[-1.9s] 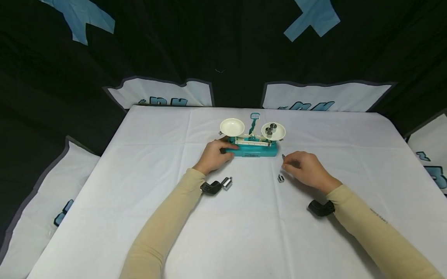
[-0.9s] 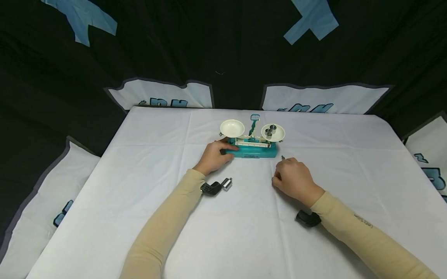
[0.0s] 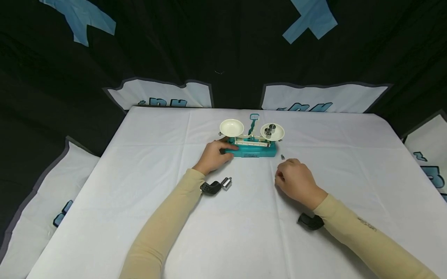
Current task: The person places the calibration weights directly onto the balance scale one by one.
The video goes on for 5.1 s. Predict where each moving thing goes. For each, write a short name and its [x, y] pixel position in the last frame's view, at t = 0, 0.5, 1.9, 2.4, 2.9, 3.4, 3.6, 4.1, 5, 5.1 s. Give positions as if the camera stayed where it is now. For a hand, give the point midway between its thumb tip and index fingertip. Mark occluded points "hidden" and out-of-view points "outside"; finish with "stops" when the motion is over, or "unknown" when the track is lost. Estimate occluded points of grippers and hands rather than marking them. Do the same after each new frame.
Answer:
medium silver calibration weight: hidden [277, 176] [285, 137] [280, 129] [277, 130] stops
right hand: [274, 177] [272, 171] [281, 131] [277, 124] [273, 125] [271, 125] [270, 125] [269, 125] [272, 124] [274, 123]

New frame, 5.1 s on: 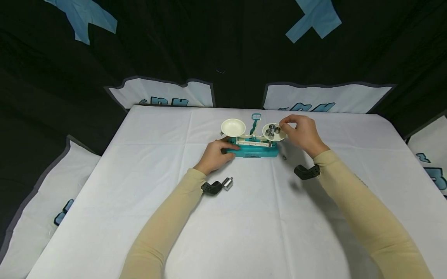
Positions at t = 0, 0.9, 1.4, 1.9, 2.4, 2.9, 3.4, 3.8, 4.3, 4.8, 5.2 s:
tiny silver calibration weight: [285, 158] [285, 158] [285, 158] [284, 158] [284, 157] [284, 157] [284, 157] [287, 151] [291, 140] [290, 126] [282, 128]
right hand: [276, 123] [285, 145] [279, 154] [278, 158] [278, 157] [278, 154] [279, 152] [283, 147] [286, 137] [286, 125] [278, 126]

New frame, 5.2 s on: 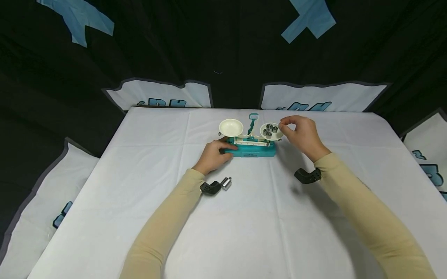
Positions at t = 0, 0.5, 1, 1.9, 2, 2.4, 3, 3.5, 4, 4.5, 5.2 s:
tiny silver calibration weight: [279, 127] [274, 130] [272, 132] stops
right hand: [275, 125] [270, 128] [268, 129] [268, 132] [269, 131] [277, 129] [286, 136] [273, 149] [267, 150] [263, 153] [261, 151]

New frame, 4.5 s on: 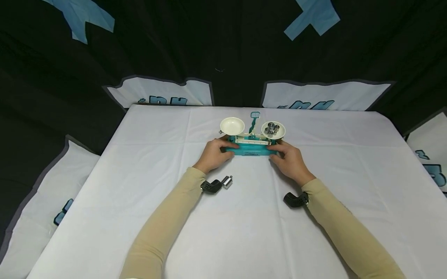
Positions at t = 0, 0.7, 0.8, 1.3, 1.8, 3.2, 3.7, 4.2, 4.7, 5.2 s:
left hand: [230, 151] [229, 151] [230, 151] [229, 151] [230, 150] [214, 138] [202, 151] [202, 164] stops

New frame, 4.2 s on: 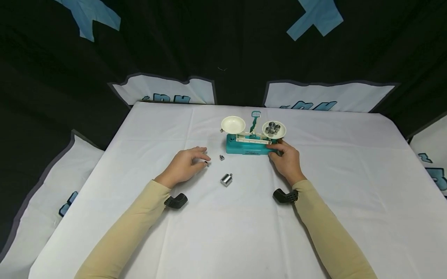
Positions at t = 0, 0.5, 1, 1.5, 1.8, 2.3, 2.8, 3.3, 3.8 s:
small silver calibration weight: [207, 164] hidden hidden hidden hidden hidden [204, 155] [207, 136] [222, 122]
left hand: [203, 162] [203, 164] [203, 165] [202, 164] [201, 163] [199, 162] [199, 153] [202, 135] [216, 120]

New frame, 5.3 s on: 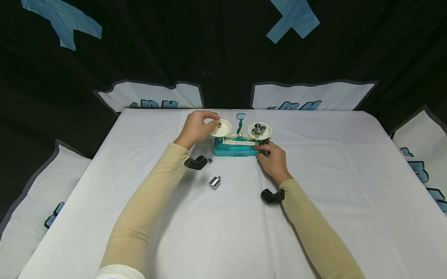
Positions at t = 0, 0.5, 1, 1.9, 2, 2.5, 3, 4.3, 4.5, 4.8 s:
tiny silver calibration weight: [210, 160] [210, 160] [210, 160] [210, 160] [210, 160] [210, 160] [210, 161] [196, 148] [191, 139] [197, 128]
left hand: [213, 121] [195, 119] [184, 136] [202, 155] [203, 156] [204, 157] [204, 158] [191, 145] [186, 136] [190, 127]

